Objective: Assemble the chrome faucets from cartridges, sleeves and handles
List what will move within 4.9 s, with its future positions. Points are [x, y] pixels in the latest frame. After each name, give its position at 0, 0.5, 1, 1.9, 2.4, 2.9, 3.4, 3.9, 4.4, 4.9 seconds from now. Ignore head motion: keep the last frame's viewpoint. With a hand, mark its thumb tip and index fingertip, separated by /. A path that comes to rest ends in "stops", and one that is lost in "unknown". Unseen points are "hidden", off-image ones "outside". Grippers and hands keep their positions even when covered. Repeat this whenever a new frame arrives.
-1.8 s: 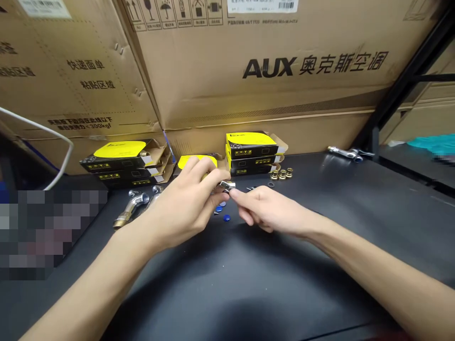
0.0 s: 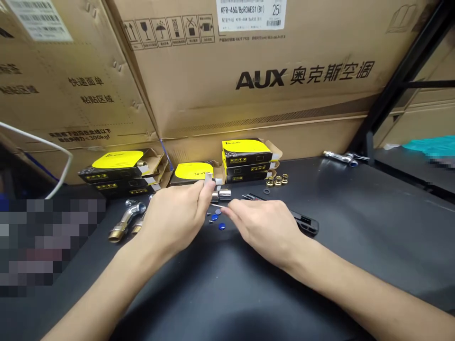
small screwdriver with purple handle: [220, 207] [227, 209] [217, 205] [224, 202] [227, 204] [226, 206] [238, 207] [251, 210] stops
chrome lever handle: [210, 182] [218, 191] [206, 180] [212, 179] [207, 194] [212, 200] [207, 185] [235, 189] [242, 188] [236, 190]
yellow faucet cartridge: hidden hidden hidden hidden hidden hidden hidden hidden [205, 216] [202, 227]
left hand: [211, 186]/[202, 206] [220, 199]/[218, 199] [208, 180]/[201, 205] [216, 181]/[204, 204] [221, 208]/[210, 206] [226, 212]/[216, 213] [205, 200]/[205, 190] [207, 195]/[217, 185] [213, 228]/[210, 216] [206, 233]/[208, 225]
right hand: [222, 210]/[231, 221] [229, 206]/[227, 237] [223, 209]/[232, 217] [230, 205]/[234, 206] [235, 207]/[238, 207] [233, 208]/[235, 208] [244, 203]/[249, 206] [236, 187]/[232, 187] [243, 176]/[243, 174] [237, 179]/[240, 180]

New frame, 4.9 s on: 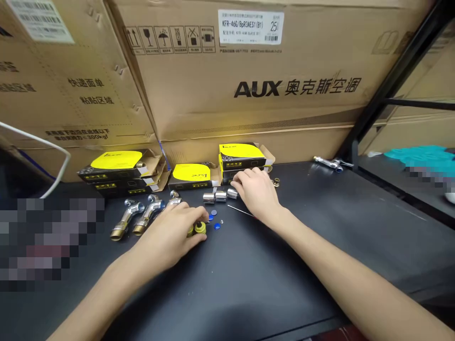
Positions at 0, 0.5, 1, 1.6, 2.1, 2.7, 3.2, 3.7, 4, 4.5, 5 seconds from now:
yellow and black faucet box: [191, 175] [191, 175] [194, 173] [200, 149] [220, 148] [244, 144] [246, 144] [257, 143] stops
yellow and black faucet box: [242, 155] [242, 155] [242, 155] [242, 155] [242, 155] [242, 155] [246, 162] [256, 160] stops
yellow and black faucet box: [230, 175] [230, 175] [230, 175] [230, 175] [230, 175] [230, 175] [244, 173] [252, 171] [261, 169] stops
yellow and black faucet box: [117, 164] [117, 164] [117, 164] [117, 164] [117, 164] [117, 164] [117, 164] [117, 164] [117, 164] [126, 168] [156, 164]
left hand: [204, 233]/[206, 225] [207, 223]/[205, 208] [198, 186]/[199, 175] [194, 162]/[197, 143] [204, 163]/[210, 144] [241, 161]/[239, 144] [227, 140]/[233, 153] [234, 135]/[241, 152] [184, 141]/[176, 140] [128, 179]/[130, 163] [158, 178]/[165, 162]
right hand: [234, 183]/[237, 184] [231, 191]/[231, 194] [230, 190]/[230, 191] [234, 183]/[233, 184] [239, 179]/[237, 181] [261, 169]/[270, 159] [255, 171]/[258, 159] [260, 171]/[264, 165] [255, 170]/[258, 168] [235, 182]/[234, 182] [172, 173]/[180, 180]

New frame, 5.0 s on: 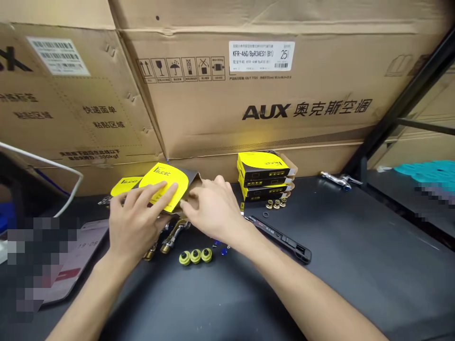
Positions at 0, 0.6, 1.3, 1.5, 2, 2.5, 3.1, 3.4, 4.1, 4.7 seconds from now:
yellow and black faucet box: [165, 188] [204, 186] [216, 186] [219, 184] [214, 189] [202, 192] [214, 188] [210, 191] stops
chrome faucet body: hidden hidden [240, 195] [245, 196] [239, 205] [238, 201] [258, 187] [247, 199] [218, 218] [233, 251]
brass nozzle fitting: hidden hidden hidden hidden hidden [213, 209] [239, 198] [232, 217] [248, 226] hidden
chrome lever handle: hidden hidden [245, 187] [247, 187] [242, 193] [244, 185] [258, 171] [242, 182] [187, 208] [244, 240]
blue handle cap: hidden hidden hidden hidden hidden hidden hidden hidden [182, 208] [237, 241]
left hand: [167, 203]/[174, 187] [207, 202]/[217, 188] [206, 200]/[216, 182] [207, 199]/[216, 182] [197, 206]/[202, 186] [195, 208]/[190, 189] [221, 194]/[222, 185] [223, 197]/[223, 191] [211, 214]/[200, 202] [257, 256]/[249, 235]
right hand: [182, 201]/[189, 206] [219, 208]/[222, 209] [248, 204]/[245, 196] [255, 204]/[252, 196] [248, 218]/[249, 210] [246, 219]/[251, 210] [279, 195]/[277, 189] [273, 201]/[266, 196] [264, 207]/[237, 213] [273, 216]/[240, 227]

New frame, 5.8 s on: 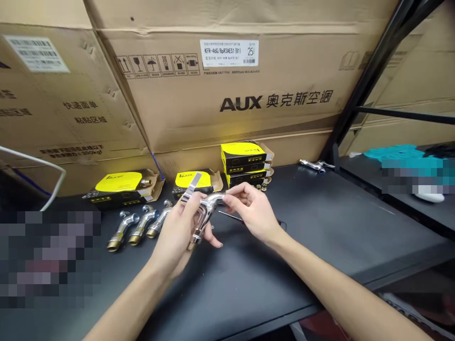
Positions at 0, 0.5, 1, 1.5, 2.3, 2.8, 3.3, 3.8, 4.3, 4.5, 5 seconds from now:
chrome faucet body: [205, 210] [204, 211] [199, 210] [199, 211] [187, 204] [190, 196] [207, 203] [187, 197] [191, 196] [207, 202] [200, 202]
brass nozzle fitting: [227, 199] [227, 200] [225, 201] [228, 204] [270, 187] [265, 187] [266, 189] stops
chrome lever handle: [191, 189] [198, 191] [195, 189] [184, 189] [176, 183] [206, 189] [226, 205] [208, 198] [212, 198] [227, 205] [222, 203]
left hand: [205, 193]/[210, 200] [193, 193]/[210, 198] [195, 192]/[210, 197] [193, 193]/[206, 205] [197, 206]/[190, 185] [202, 200]/[196, 186] [217, 211]/[213, 205] [197, 196]/[192, 199] [203, 200]/[197, 198] [217, 209]/[210, 204] [211, 204]/[206, 204]
right hand: [222, 196]/[227, 198] [237, 212]/[222, 216] [235, 217]/[221, 220] [226, 199]/[229, 207] [273, 189]/[271, 187] [268, 188]/[267, 178] [230, 209]/[228, 191] [213, 254]/[204, 250] [219, 214]/[216, 228] [228, 204]/[220, 204] [222, 218]/[211, 213]

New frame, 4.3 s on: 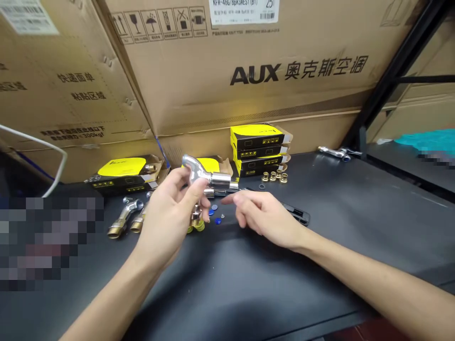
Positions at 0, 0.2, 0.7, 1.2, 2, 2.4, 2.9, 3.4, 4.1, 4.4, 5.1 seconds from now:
chrome faucet body: [198, 175] [217, 183] [209, 182] [200, 186] [191, 186] [187, 159] [199, 163] [194, 167] stops
chrome lever handle: [223, 179] [240, 188] [235, 185] [241, 194] [246, 185] [247, 187] [247, 185] [234, 199] [208, 182] [206, 181] [211, 185]
yellow faucet cartridge: hidden hidden hidden [223, 188] [234, 190] [232, 192] [232, 190] hidden hidden hidden hidden
blue handle cap: hidden hidden hidden hidden hidden hidden hidden [239, 202] [218, 191] [210, 188] [216, 192]
black utility knife: [291, 211] [291, 211] [291, 211] [291, 211] [291, 211] [291, 211] [291, 211] [291, 211] [261, 196] [262, 190] [255, 196]
left hand: [213, 179]/[205, 179] [230, 191]/[220, 187] [223, 185]/[215, 187] [214, 182]/[207, 186] [187, 167]/[212, 175] [196, 157]/[189, 161] [210, 166]/[203, 161] [231, 207]/[226, 209] [212, 195]/[209, 189] [212, 192]/[210, 185] [219, 198]/[214, 191]
right hand: [232, 199]/[227, 215] [242, 186]/[232, 188] [235, 203]/[221, 197] [238, 203]/[235, 185] [245, 188]/[238, 185] [243, 187]/[237, 190] [244, 186]/[241, 187] [234, 209]/[236, 193] [264, 199]/[271, 200] [255, 196]/[257, 186] [250, 204]/[250, 194]

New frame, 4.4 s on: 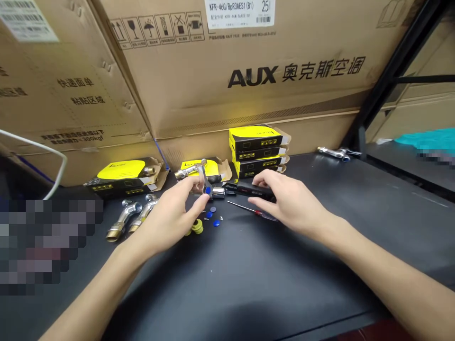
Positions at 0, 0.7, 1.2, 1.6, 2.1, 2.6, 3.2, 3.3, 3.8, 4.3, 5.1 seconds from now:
small screwdriver with purple handle: [253, 211] [253, 211] [253, 211] [253, 211] [253, 199] [248, 205] [244, 211] [240, 214] [237, 212] hidden hidden
chrome lever handle: [204, 184] [209, 188] [200, 184] [194, 181] [201, 184] [206, 187] [215, 200] [221, 201] [215, 198] [247, 210] [250, 228]
left hand: [210, 194]/[208, 188] [217, 201]/[212, 194] [208, 196]/[204, 189] [203, 190]/[202, 186] [209, 196]/[202, 195] [213, 201]/[208, 198] [218, 211]/[221, 195] [223, 214]/[226, 197] [226, 208]/[218, 214] [234, 220]/[240, 203] [233, 223]/[240, 214]
right hand: [254, 198]/[255, 188] [248, 206]/[249, 196] [258, 193]/[259, 192] [264, 193]/[270, 199] [252, 203]/[256, 201] [249, 210]/[252, 209] [249, 210]/[247, 223] [244, 210]/[247, 237] [240, 217]/[264, 229] [241, 210]/[272, 238] [240, 215]/[271, 238]

